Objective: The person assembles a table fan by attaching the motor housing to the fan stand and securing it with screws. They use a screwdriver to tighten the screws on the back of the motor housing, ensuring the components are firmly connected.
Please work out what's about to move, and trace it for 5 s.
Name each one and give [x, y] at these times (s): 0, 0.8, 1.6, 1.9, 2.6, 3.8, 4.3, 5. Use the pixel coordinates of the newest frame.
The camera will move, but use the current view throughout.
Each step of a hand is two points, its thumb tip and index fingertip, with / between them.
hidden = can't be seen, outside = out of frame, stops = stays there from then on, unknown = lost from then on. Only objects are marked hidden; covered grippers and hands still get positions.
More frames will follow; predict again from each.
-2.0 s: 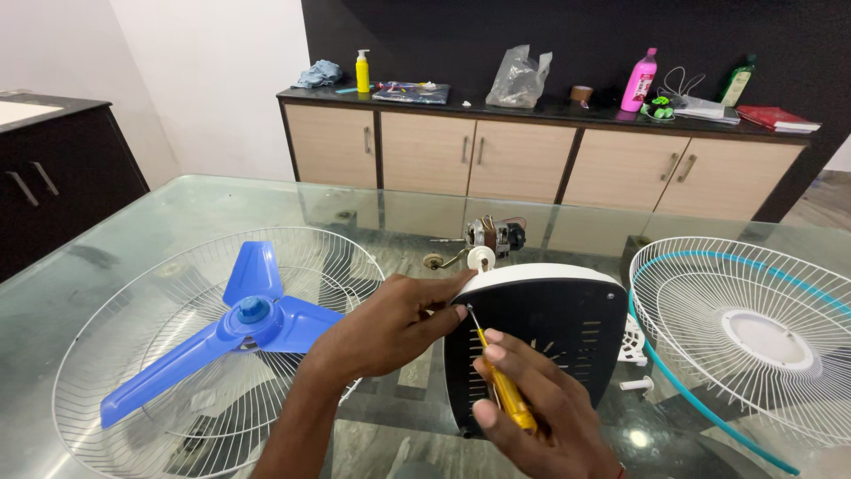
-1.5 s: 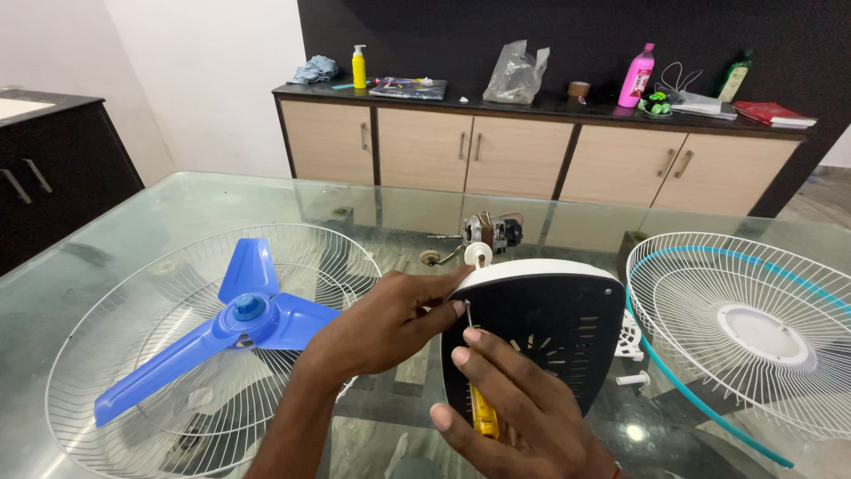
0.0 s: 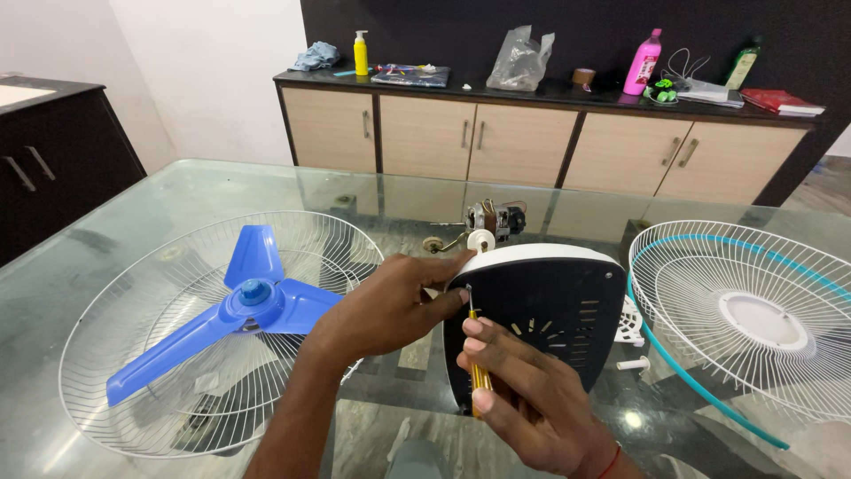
yellow-handled screwdriver: [477, 369] [492, 347] [491, 351] [500, 355] [498, 350] [499, 366] [494, 356] [503, 350]
left hand: [467, 293]/[476, 250] [461, 295]/[472, 278] stops
right hand: [480, 395]/[475, 347] [490, 359]/[484, 349] [463, 373]/[458, 351] [475, 366]/[474, 350] [482, 364]/[467, 349] [462, 383]/[465, 349] [469, 372]/[489, 330] [490, 379]/[502, 333]

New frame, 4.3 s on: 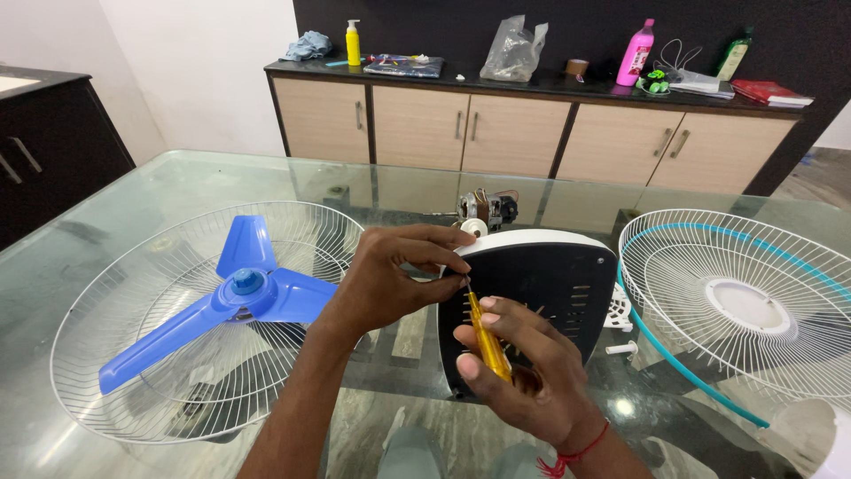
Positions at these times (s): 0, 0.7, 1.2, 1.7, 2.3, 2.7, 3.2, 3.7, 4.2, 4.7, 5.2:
right hand: [464, 359]/[483, 316] [484, 366]/[496, 320] [482, 346]/[478, 338] [492, 341]/[477, 343] [473, 360]/[490, 328] [466, 350]/[459, 348] [468, 352]/[470, 342] [485, 343]/[484, 339] [488, 367]/[497, 325] [501, 355]/[503, 294] [488, 362]/[506, 366]

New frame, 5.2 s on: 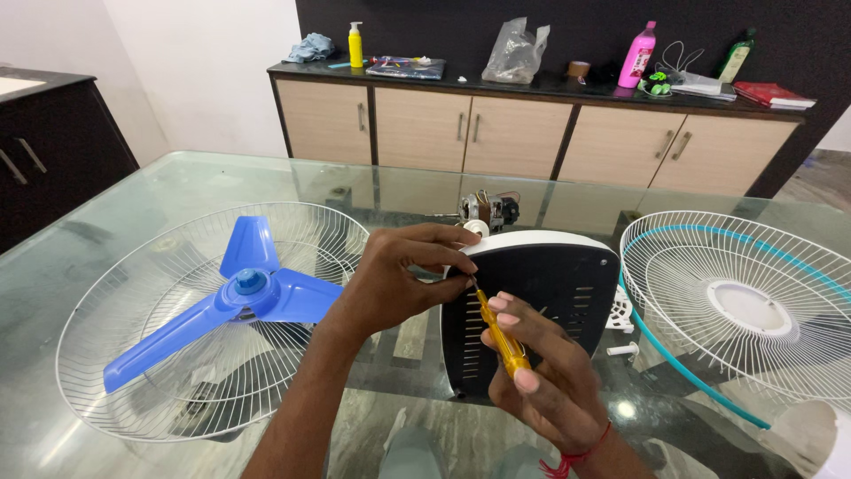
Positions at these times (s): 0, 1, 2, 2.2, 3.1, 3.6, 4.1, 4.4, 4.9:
right hand: [490, 362]/[508, 365] [512, 366]/[507, 312] [474, 346]/[506, 361] [500, 356]/[515, 348] [527, 354]/[510, 316] [502, 357]/[514, 325] [515, 359]/[518, 314] [475, 347]/[513, 366] [491, 339]/[513, 342]

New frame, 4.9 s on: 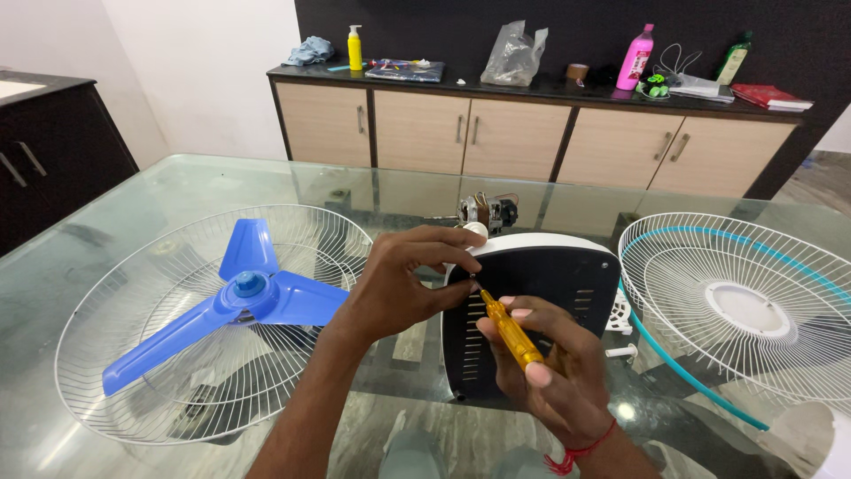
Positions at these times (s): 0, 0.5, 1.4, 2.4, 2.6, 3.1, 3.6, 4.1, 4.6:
yellow-handled screwdriver: [509, 331] [512, 335] [509, 327] [514, 338] [508, 332] [515, 327] [506, 329] [560, 315] [619, 275]
small metal screw: [476, 282] [480, 282] [481, 280] [481, 280] [480, 281] [481, 282] [481, 283] [492, 284] [499, 271]
left hand: [474, 286]/[476, 267] [475, 286]/[483, 268] [478, 284]/[480, 266] [481, 288]/[479, 272] [479, 288]/[482, 270] [479, 289]/[478, 269] [482, 289]/[484, 274] [492, 292]/[483, 277] [515, 313]/[499, 281]
right hand: [490, 341]/[512, 344] [502, 347]/[511, 306] [490, 336]/[514, 338] [498, 348]/[500, 344] [495, 337]/[496, 345] [512, 334]/[511, 331] [491, 334]/[492, 345] [536, 318]/[582, 322] [606, 266]/[588, 237]

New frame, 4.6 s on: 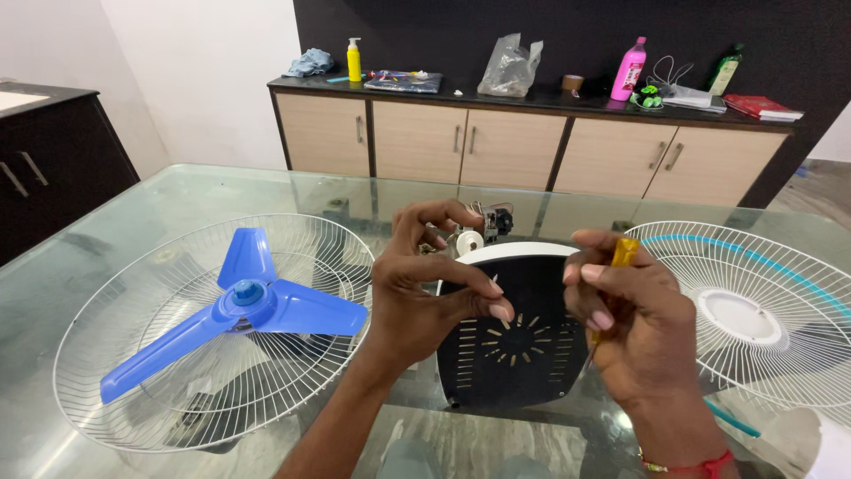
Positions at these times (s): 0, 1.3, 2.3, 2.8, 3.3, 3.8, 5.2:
yellow-handled screwdriver: [612, 282] [699, 295] [657, 353] [655, 361] [654, 365] [656, 368] [783, 372]
left hand: [510, 320]/[495, 289] [482, 299]/[475, 239] [474, 302]/[472, 244] stops
right hand: [599, 273]/[582, 245] [653, 313]/[655, 316] [656, 388]/[668, 384] [649, 401]/[657, 387] [650, 404]/[659, 391] [656, 398]/[665, 398] [775, 399]/[772, 392]

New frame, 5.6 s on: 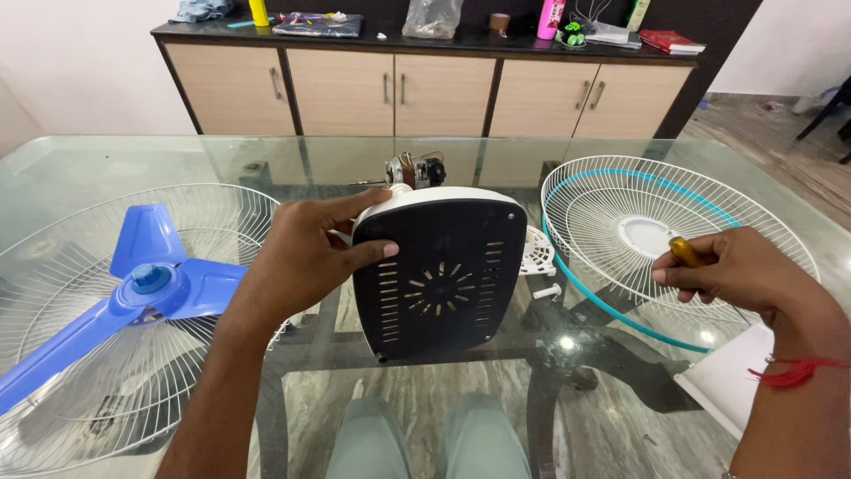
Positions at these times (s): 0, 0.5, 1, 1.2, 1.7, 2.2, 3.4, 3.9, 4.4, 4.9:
yellow-handled screwdriver: [685, 253] [675, 262] [698, 251] [732, 229] [690, 397] [684, 429] [606, 318] [608, 313] [614, 305] [626, 260]
black and white fan base: [437, 275] [407, 275] [368, 265] [381, 270] [402, 277] [408, 280] [405, 280] [406, 279] [406, 281] [416, 278]
left hand: [394, 254]/[391, 192] [339, 267]/[348, 204] [302, 255]/[296, 203] [313, 252]/[313, 198] [352, 257]/[357, 191] [354, 262]/[365, 189] [352, 260]/[362, 186] [350, 260]/[360, 187] [354, 258]/[364, 188] [370, 257]/[374, 186]
right hand: [659, 284]/[667, 277] [655, 289]/[663, 280] [674, 271]/[683, 259] [691, 252]/[700, 242] [686, 432]/[699, 409] outside/[712, 470] [591, 326]/[597, 320] [586, 318]/[591, 312] [587, 311]/[598, 296] [642, 233]/[603, 232]

